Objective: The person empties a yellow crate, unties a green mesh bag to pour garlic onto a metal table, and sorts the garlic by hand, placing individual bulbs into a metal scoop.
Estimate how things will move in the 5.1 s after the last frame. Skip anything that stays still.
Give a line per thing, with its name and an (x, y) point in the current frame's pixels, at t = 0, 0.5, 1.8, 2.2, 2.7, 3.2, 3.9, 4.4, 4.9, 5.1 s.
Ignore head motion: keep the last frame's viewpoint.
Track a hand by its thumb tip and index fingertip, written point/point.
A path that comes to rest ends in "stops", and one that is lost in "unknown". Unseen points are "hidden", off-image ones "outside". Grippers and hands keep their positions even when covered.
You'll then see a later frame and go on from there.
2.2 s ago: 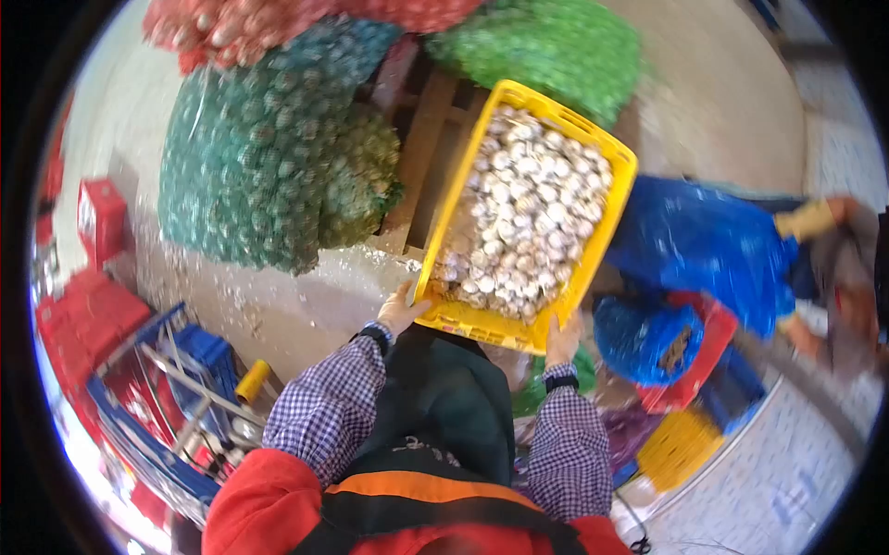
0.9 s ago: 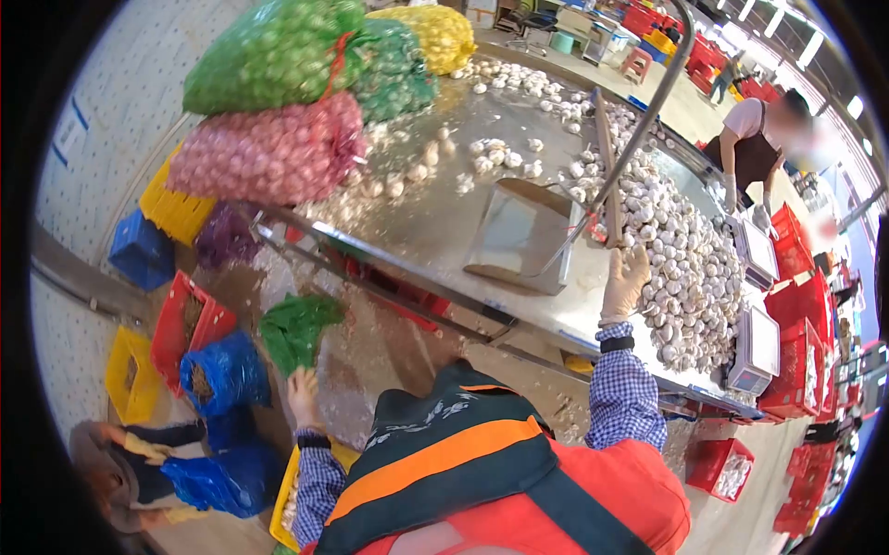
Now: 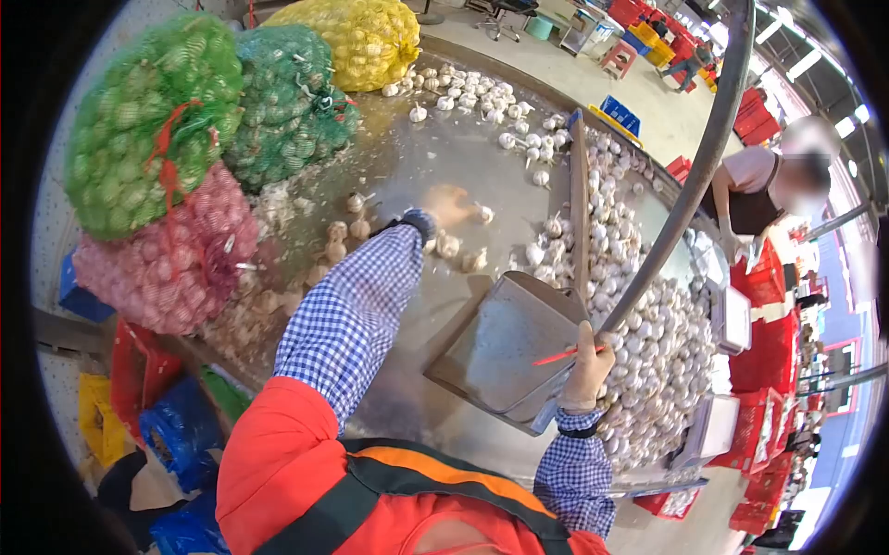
long-handled metal scoop: (508, 350) (463, 261) (311, 335) (298, 345) (321, 334) (383, 361) (288, 509) outside outside outside
bunch of loose garlic bulbs: (458, 243) (417, 223) (307, 349) (289, 374) (315, 359) (400, 382) (309, 527) outside hidden hidden
left hand: (476, 211)/(464, 193) (433, 199)/(430, 188) (312, 323)/(303, 321) (253, 328)/(236, 334) (309, 355)/(293, 334) (352, 409)/(315, 388) (320, 506)/(278, 488) outside outside outside
right hand: (585, 324)/(583, 340) (531, 252)/(534, 263) (333, 282)/(338, 280) (307, 281)/(313, 281) (357, 250)/(362, 252) (427, 291)/(437, 296) (263, 439)/(296, 442) outside outside outside

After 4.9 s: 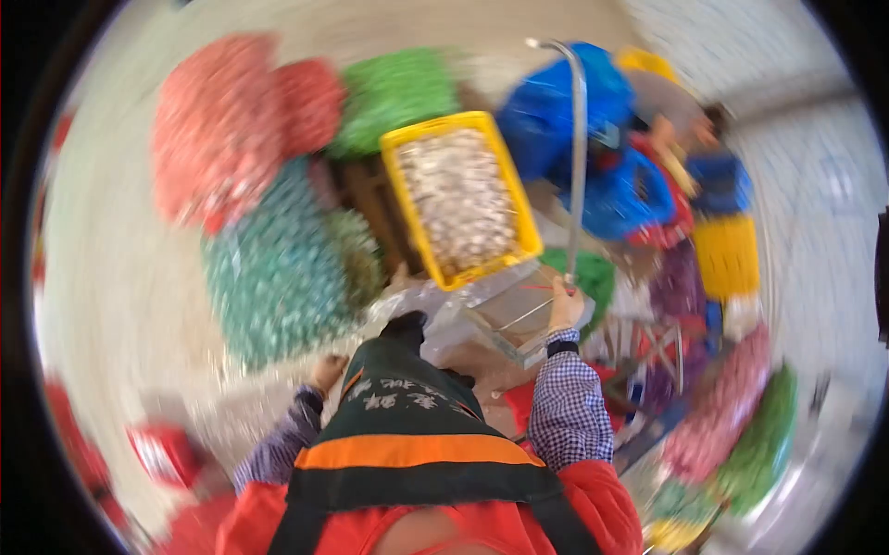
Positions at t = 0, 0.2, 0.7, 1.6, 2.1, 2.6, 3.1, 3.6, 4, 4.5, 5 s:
long-handled metal scoop: (525, 312) (581, 363) (592, 554) (575, 537) stops
empty yellow crate: (728, 254) (728, 254) (728, 254) (728, 254) (728, 254) (728, 254) (728, 254) (728, 254) (728, 254) (729, 254) (745, 244)
left hand: (346, 357)/(344, 363) (395, 320)/(391, 322) (545, 326)/(535, 320) (563, 263)/(552, 263) (675, 271)/(665, 270) (663, 238)/(651, 238) (700, 236)/(693, 236) (736, 229)/(729, 229) (748, 220)/(740, 220) (741, 218)/(737, 218) (760, 215)/(756, 213)
right hand: (559, 277)/(566, 289) (641, 382)/(634, 384) outside (686, 502)/(686, 505) (779, 402)/(780, 400) (792, 353)/(794, 348) (779, 342)/(778, 344) (776, 307)/(773, 311) (758, 291)/(754, 292) (744, 288)/(740, 289) (759, 285)/(757, 288)

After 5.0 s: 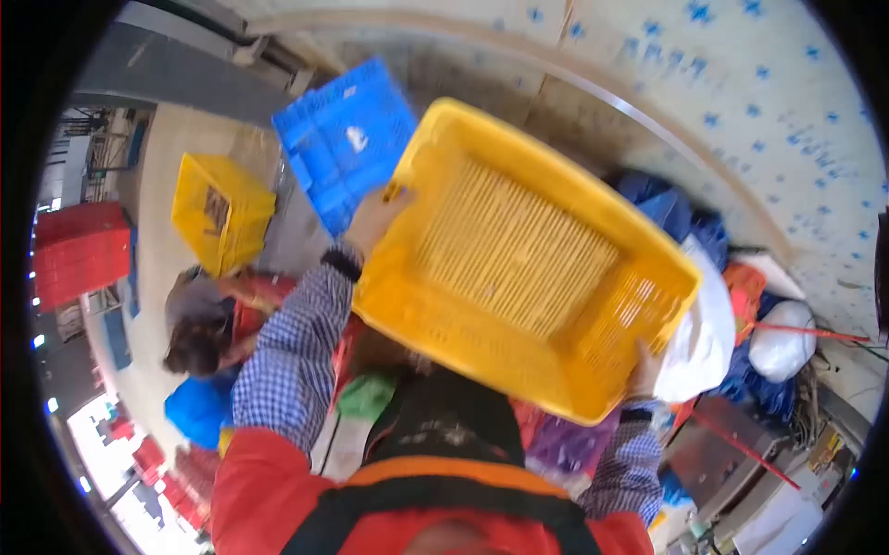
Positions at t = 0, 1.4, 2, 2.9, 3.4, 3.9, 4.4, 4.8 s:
empty yellow crate: (521, 258) (275, 456) (269, 535) (299, 542) (310, 554) (310, 553) (330, 552) (341, 547)
left hand: (416, 203)/(415, 199) (257, 498)/(269, 494) outside outside outside outside (353, 553)/(357, 550) (323, 526)/(328, 522)
right hand: (638, 357)/(654, 338) (288, 421)/(294, 411) (255, 482)/(257, 478) (239, 520)/(239, 515) (257, 540)/(257, 537) (262, 539)/(261, 537) outside outside

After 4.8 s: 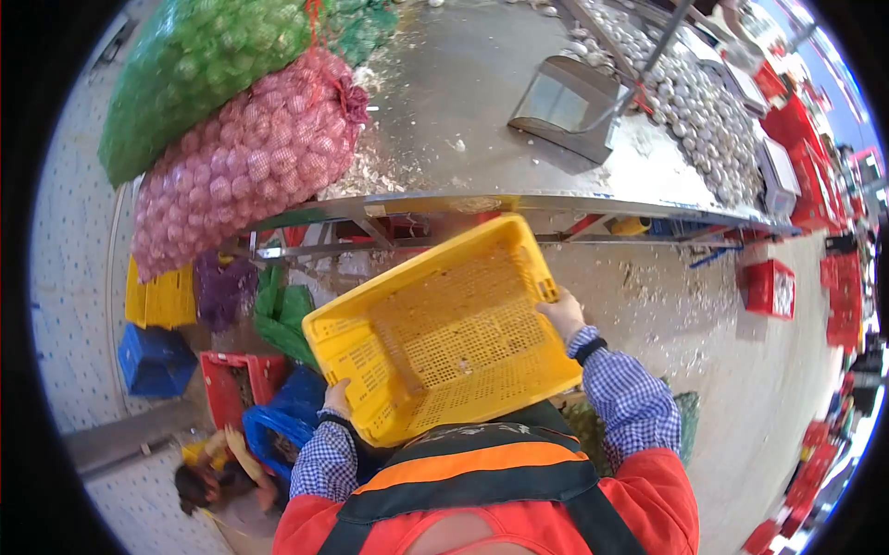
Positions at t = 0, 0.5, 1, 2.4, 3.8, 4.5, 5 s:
long-handled metal scoop: (567, 108) (567, 108) (567, 108) (567, 108) (577, 104) (649, 153) (659, 124)
empty yellow crate: (442, 333) (434, 347) (349, 361) (296, 315) (320, 300) (372, 249) (372, 249)
left hand: (348, 378)/(351, 372) (422, 442)/(419, 436) (389, 443)/(390, 432) (308, 415)/(307, 413) (365, 285)/(338, 295) (451, 211)/(414, 201) (368, 102)/(312, 74)
right hand: (540, 306)/(550, 294) (461, 278)/(459, 257) (316, 313)/(310, 292) (340, 300)/(347, 294) (645, 79)/(659, 75) (703, 121)/(697, 112) (621, 79)/(617, 74)

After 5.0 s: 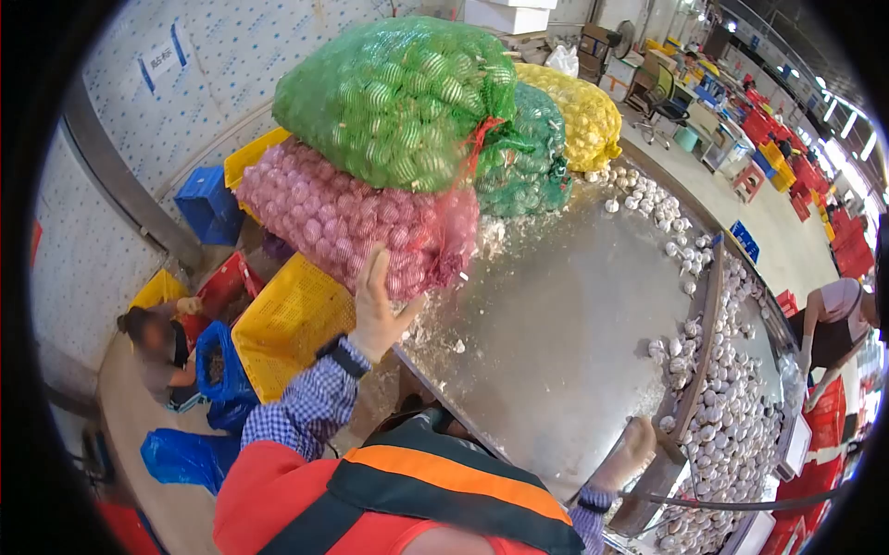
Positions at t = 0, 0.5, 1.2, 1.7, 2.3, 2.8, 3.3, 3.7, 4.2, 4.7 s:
bright green mesh bag of garlic: (396, 101) (398, 97) (402, 100) (405, 96) (405, 97) (399, 103) (412, 123) (410, 121) (397, 108) (398, 114)
left hand: (419, 297)/(385, 253) (496, 158)/(505, 139) (497, 122)/(500, 118) (493, 118)/(497, 116) (519, 161)/(515, 146) (463, 297)/(474, 285) (439, 191)/(438, 145) (435, 201)/(435, 155) (437, 172)/(417, 99) (442, 148)/(451, 126)
right hand: (639, 427)/(643, 419) (511, 195)/(508, 190) (506, 152)/(495, 162) (524, 155)/(525, 165) (578, 171)/(575, 180) (468, 234)/(468, 237) (555, 267)/(554, 273) (456, 189)/(465, 195) (494, 114)/(503, 90) (513, 153)/(502, 169)

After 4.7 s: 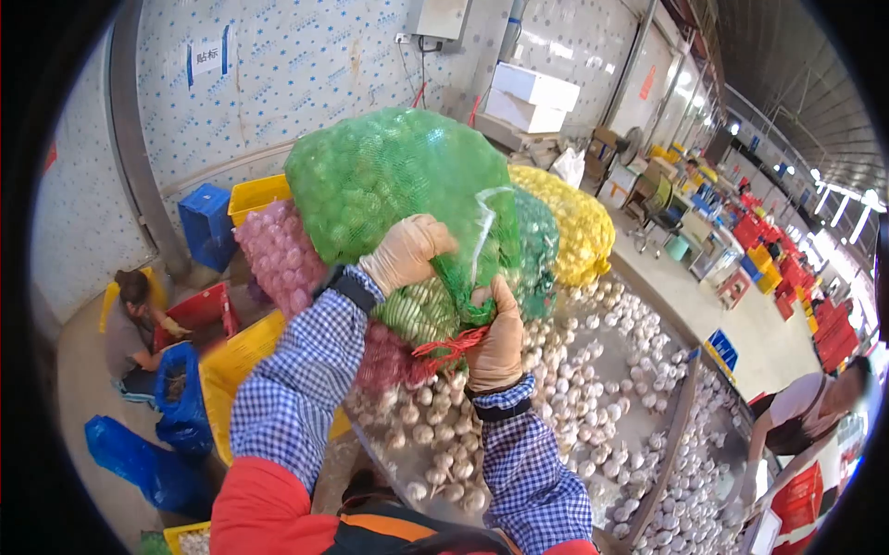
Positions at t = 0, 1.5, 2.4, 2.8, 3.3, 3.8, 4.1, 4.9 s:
bright green mesh bag of garlic: (403, 208) (391, 230) (438, 246) (429, 264) (437, 303) (443, 326) (437, 329) (461, 300)
left hand: (436, 260)/(448, 242) (278, 152)/(294, 161) (272, 176)/(285, 174) (289, 184)/(303, 186) (281, 216)/(294, 211) (324, 184)/(326, 180) (342, 400)/(337, 356) (479, 348)/(498, 323)
right hand: (501, 283)/(487, 297) (502, 244)/(528, 258) (515, 314)/(519, 316) (552, 327)/(549, 327) (544, 348)/(543, 341) (568, 360)/(572, 363) (496, 477)/(512, 468) (509, 426)/(547, 398)

